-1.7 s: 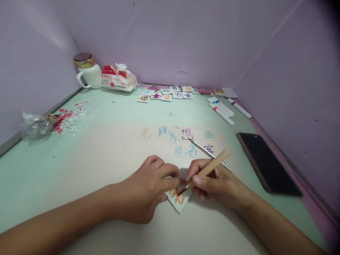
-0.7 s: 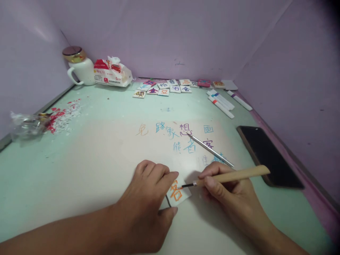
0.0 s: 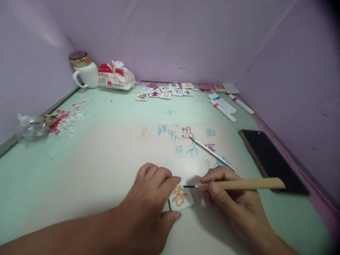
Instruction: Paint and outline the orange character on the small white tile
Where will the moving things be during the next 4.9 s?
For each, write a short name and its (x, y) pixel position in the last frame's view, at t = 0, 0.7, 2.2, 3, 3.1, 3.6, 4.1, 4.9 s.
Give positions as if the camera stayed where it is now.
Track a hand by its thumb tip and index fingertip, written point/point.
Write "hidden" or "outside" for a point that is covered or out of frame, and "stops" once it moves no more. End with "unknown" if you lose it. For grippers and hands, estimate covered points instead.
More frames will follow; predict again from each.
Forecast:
wooden-handled carving tool: (235, 185) (230, 184) (210, 170) (195, 161) (195, 160) (223, 172) (221, 172) (230, 184)
left hand: (170, 210)/(183, 188) (172, 212)/(178, 186) (161, 207)/(176, 188) (160, 204)/(174, 187) (161, 203)/(175, 186) (162, 200)/(176, 181) (162, 198)/(176, 181) (166, 205)/(171, 185)
right hand: (207, 181)/(203, 186) (205, 181)/(200, 187) (187, 173)/(189, 181) (177, 163)/(185, 173) (179, 163)/(187, 173) (206, 167)/(206, 178) (203, 168)/(203, 177) (202, 181)/(201, 190)

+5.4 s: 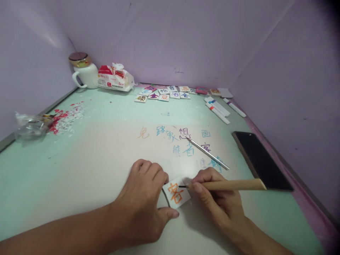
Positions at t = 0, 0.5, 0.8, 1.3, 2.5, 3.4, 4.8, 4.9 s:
wooden-handled carving tool: (223, 186) (219, 188) (217, 186) (208, 174) (195, 160) (212, 171) (210, 170) (214, 167)
left hand: (172, 208)/(168, 189) (173, 209)/(167, 192) (173, 210)/(167, 192) (172, 208)/(167, 191) (168, 206)/(171, 192) (169, 207)/(173, 191) (169, 207)/(176, 190) (169, 208)/(176, 190)
right hand: (193, 184)/(193, 191) (190, 186)/(191, 192) (188, 183)/(189, 191) (183, 176)/(188, 188) (181, 165)/(187, 173) (191, 172)/(196, 182) (197, 169)/(195, 178) (201, 165)/(199, 175)

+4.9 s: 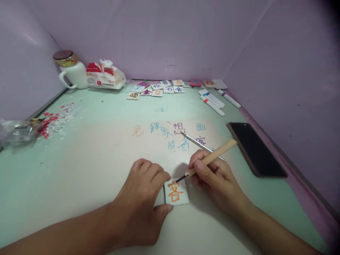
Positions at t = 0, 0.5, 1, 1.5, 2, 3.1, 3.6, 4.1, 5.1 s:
small white tile with orange character: (176, 192) (177, 192) (177, 192) (177, 192) (176, 192) (170, 184) (166, 183) stops
wooden-handled carving tool: (207, 160) (208, 165) (203, 166) (207, 169) (217, 159) (225, 153) (221, 155) (209, 169) (228, 195)
left hand: (165, 203)/(171, 186) (167, 202)/(173, 186) (167, 202)/(173, 187) (167, 202)/(173, 186) (167, 202)/(173, 185) (169, 204)/(175, 180) (159, 197)/(167, 175) (160, 194)/(166, 178) (164, 190)/(166, 174)
right hand: (194, 159)/(193, 169) (189, 169)/(193, 179) (185, 170)/(190, 180) (190, 175)/(192, 184) (202, 160)/(199, 170) (208, 150)/(203, 158) (204, 152)/(201, 160) (188, 171)/(184, 175) unknown

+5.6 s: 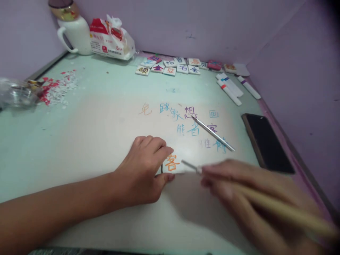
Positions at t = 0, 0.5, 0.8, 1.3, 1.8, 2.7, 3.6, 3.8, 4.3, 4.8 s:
wooden-handled carving tool: (255, 197) (230, 163) (222, 160) (224, 156) (217, 158) (217, 156) (229, 160) (227, 158) (226, 164) (229, 163)
left hand: (168, 171)/(172, 157) (167, 170)/(175, 156) (167, 170)/(175, 156) (161, 169)/(182, 157) (164, 169)/(180, 152) (167, 168)/(176, 154) (169, 174)/(176, 159) stops
right hand: (206, 174)/(203, 168) (200, 158)/(199, 165) (194, 155)/(195, 162) (200, 152)/(198, 160) (194, 154)/(195, 162) (195, 150)/(194, 159) (204, 158)/(201, 161) (209, 157)/(202, 159) (207, 161)/(199, 163) (207, 162)/(198, 164)

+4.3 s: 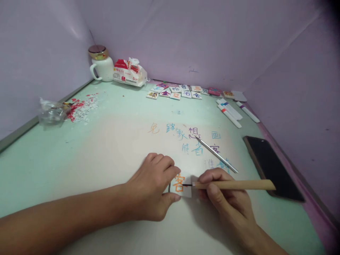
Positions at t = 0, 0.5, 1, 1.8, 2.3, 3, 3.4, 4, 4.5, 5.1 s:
wooden-handled carving tool: (229, 185) (231, 184) (227, 184) (234, 180) stops

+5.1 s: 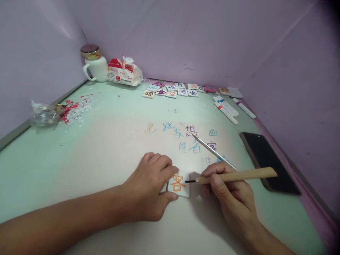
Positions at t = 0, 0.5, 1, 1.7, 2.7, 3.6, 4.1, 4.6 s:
small white tile with orange character: (178, 184) (179, 183) (179, 182) (180, 183) (179, 182) (176, 165) (178, 162) (178, 161)
wooden-handled carving tool: (232, 176) (229, 182) (229, 183) (229, 168) (228, 163) (216, 156) (218, 157) (221, 164)
left hand: (173, 193)/(179, 176) (172, 191)/(179, 175) (172, 191)/(178, 177) (172, 192)/(179, 179) (177, 192)/(180, 173) (170, 173)/(178, 160) (173, 168)/(178, 155) (172, 167)/(178, 156)
right hand: (211, 175)/(206, 179) (207, 180)/(201, 185) (206, 182)/(201, 184) (217, 165)/(211, 167) (216, 160)/(209, 168) (203, 157)/(198, 159) (200, 156)/(196, 158) (199, 163)/(194, 163)

